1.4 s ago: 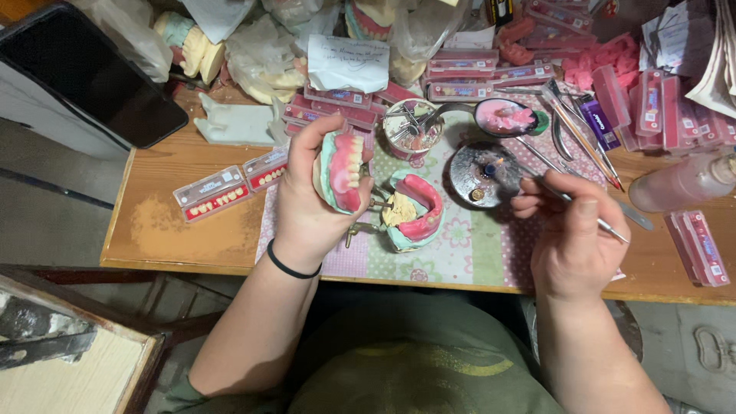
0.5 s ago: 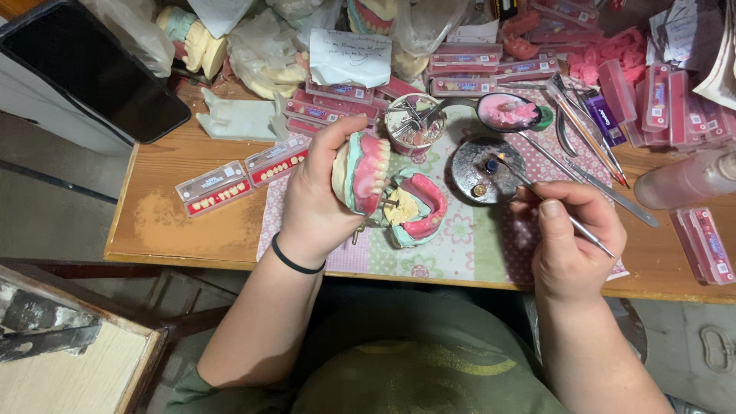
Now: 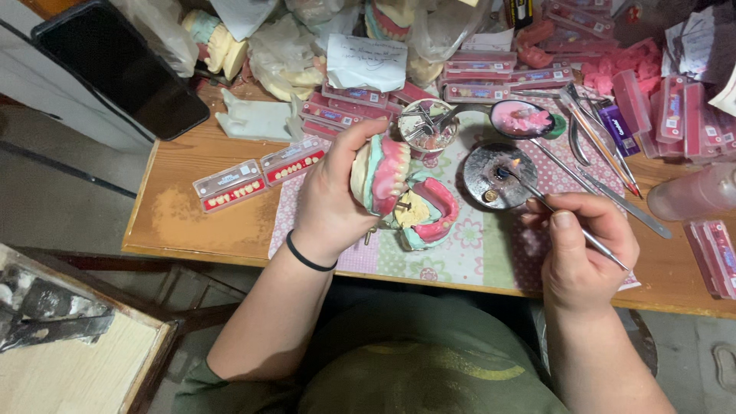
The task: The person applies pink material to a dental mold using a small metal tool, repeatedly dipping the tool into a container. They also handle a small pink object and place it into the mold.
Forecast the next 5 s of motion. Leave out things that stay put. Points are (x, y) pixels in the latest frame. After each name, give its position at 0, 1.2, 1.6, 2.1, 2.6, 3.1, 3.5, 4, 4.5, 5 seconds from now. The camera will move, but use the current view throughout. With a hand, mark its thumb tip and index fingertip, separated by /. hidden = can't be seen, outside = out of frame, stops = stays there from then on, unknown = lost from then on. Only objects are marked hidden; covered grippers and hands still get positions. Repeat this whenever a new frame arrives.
thin metal wax spatula: (565, 219) (510, 223) (547, 215) (558, 215) (482, 280) (476, 280) (477, 280) (472, 281) (458, 277) (454, 279)
left hand: (403, 198)/(381, 127) (386, 178)/(364, 114) (397, 178)/(371, 107) (370, 198)/(323, 131) (415, 243)/(421, 204) (417, 240)/(423, 214) stops
right hand: (562, 211)/(555, 203) (463, 256)/(485, 219) (538, 209)/(536, 189) (549, 209)/(538, 192) (467, 272)/(458, 263) (463, 269)/(451, 264) (466, 269)/(455, 266) (459, 269)/(448, 264) (450, 272)/(437, 261) (445, 270)/(430, 260)

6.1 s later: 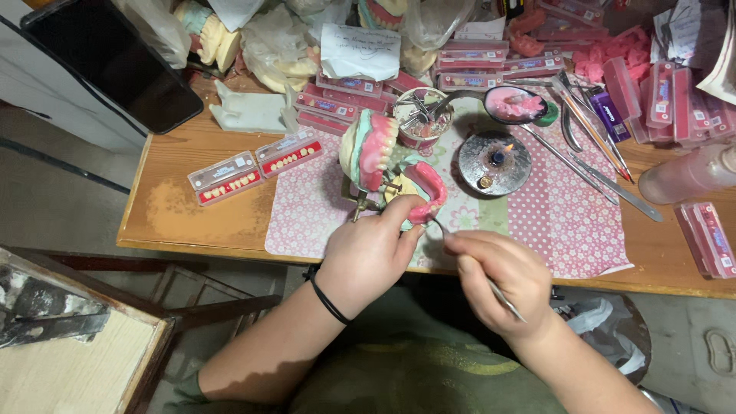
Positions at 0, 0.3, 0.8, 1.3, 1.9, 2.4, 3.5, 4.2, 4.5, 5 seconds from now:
thin metal wax spatula: (478, 269) (471, 271) (463, 266) (463, 266) (462, 268) (459, 267) (455, 224) (595, 101) (581, 88) (458, 232)
right hand: (461, 255)/(450, 244) (457, 257)/(445, 247) (453, 253)/(439, 244) (450, 253)/(438, 243) (448, 253)/(436, 244) (443, 254)/(432, 240) (426, 206)/(439, 196) (551, 83)/(578, 74) (536, 86)/(573, 67) (431, 211)/(442, 207)

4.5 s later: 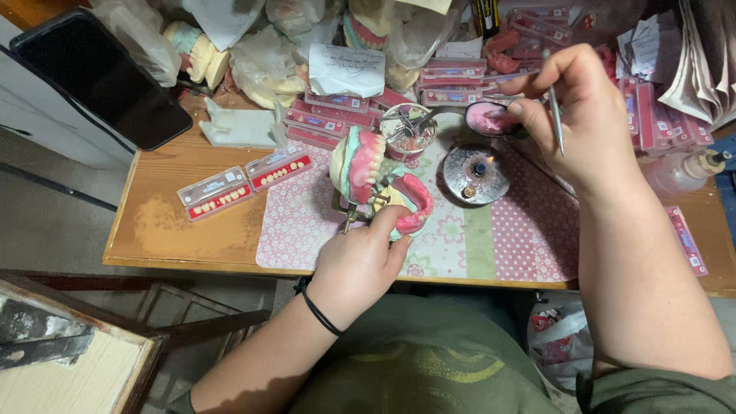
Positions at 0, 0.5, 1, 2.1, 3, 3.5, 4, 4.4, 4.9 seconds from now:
thin metal wax spatula: (553, 103) (447, 240) (437, 233) (553, 194) (546, 193) (542, 193) (541, 194) (545, 224) (474, 249)
left hand: (404, 242)/(399, 217) (404, 241)/(395, 213) (405, 242)/(392, 218) (402, 270)/(398, 227) (395, 186)/(351, 104) (380, 172)/(331, 105) (366, 180)/(319, 115) (362, 177)/(313, 110) (364, 171)/(324, 118)
right hand: (513, 101)/(545, 84) (420, 220)/(431, 216) (418, 206)/(426, 221) (537, 187)/(541, 182) (557, 184)/(536, 184) (549, 190)/(531, 182) (549, 193)/(527, 182) (530, 213)/(513, 198) (478, 259)/(459, 240)

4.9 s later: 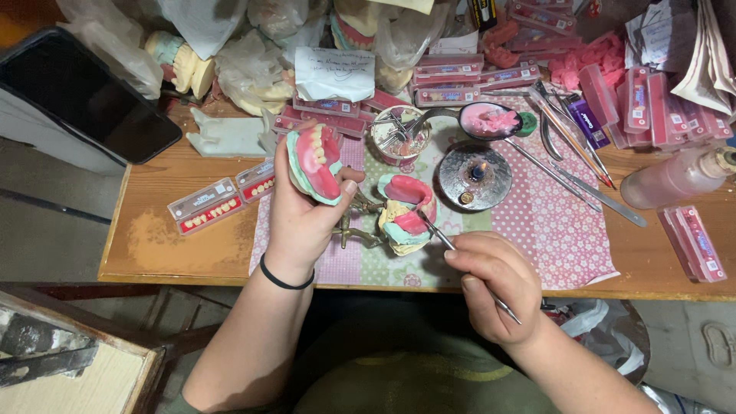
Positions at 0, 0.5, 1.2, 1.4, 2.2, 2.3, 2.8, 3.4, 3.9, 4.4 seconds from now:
thin metal wax spatula: (469, 267) (466, 270) (476, 268) (475, 268) (575, 126) (571, 126) (583, 120) (583, 127) (563, 128) (570, 133)
right hand: (473, 279)/(453, 257) (476, 291)/(454, 257) (487, 282)/(463, 257) (482, 281)/(465, 262) (590, 115)/(571, 116) (588, 116)/(567, 116) (603, 111)/(582, 110) (598, 115)/(580, 117) (586, 115)/(565, 119) (593, 124)/(574, 126)

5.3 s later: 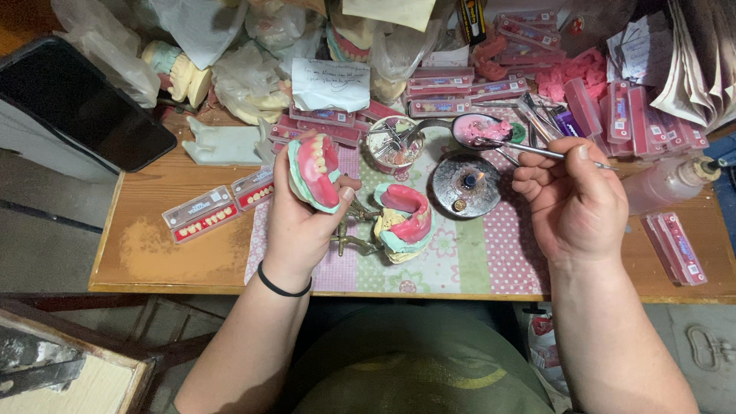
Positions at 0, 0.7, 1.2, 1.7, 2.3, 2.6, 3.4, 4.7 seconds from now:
thin metal wax spatula: (544, 153) (552, 158) (549, 155) (523, 217) (470, 272) (477, 272) (560, 174) (540, 217)
left hand: (351, 192)/(311, 141) (351, 192)/(312, 141) (352, 191)/(313, 140) (348, 188)/(307, 141) (347, 187)/(309, 141) (346, 187)/(307, 141) (346, 185)/(311, 141) (347, 196)/(305, 115)
right hand: (576, 148)/(553, 147) (580, 149)/(560, 151) (575, 149)/(555, 149) (548, 209)/(523, 212) (478, 288)/(462, 271) (484, 287)/(469, 274) (573, 172)/(563, 165) (538, 218)/(531, 209)

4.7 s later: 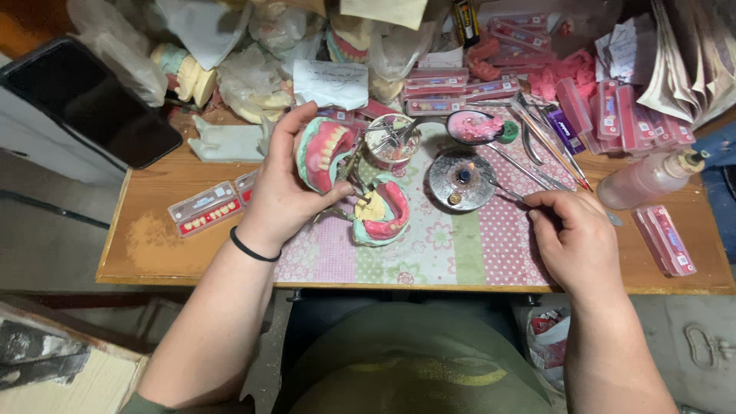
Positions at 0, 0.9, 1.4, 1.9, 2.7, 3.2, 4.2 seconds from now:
small artificial tooth: hidden hidden hidden hidden hidden (343, 231) (330, 204)
left hand: (351, 186)/(311, 108) (152, 212)/(151, 221) (193, 220)/(192, 213) (211, 218)/(203, 226) (200, 215)/(197, 210) (338, 233)/(338, 230) (331, 205)/(332, 196)
right hand: (537, 210)/(530, 202) (464, 239)/(466, 238) (251, 311)/(226, 243) (240, 310)/(222, 225) (246, 326)/(225, 245) (393, 258)/(419, 188) (369, 269)/(397, 184)

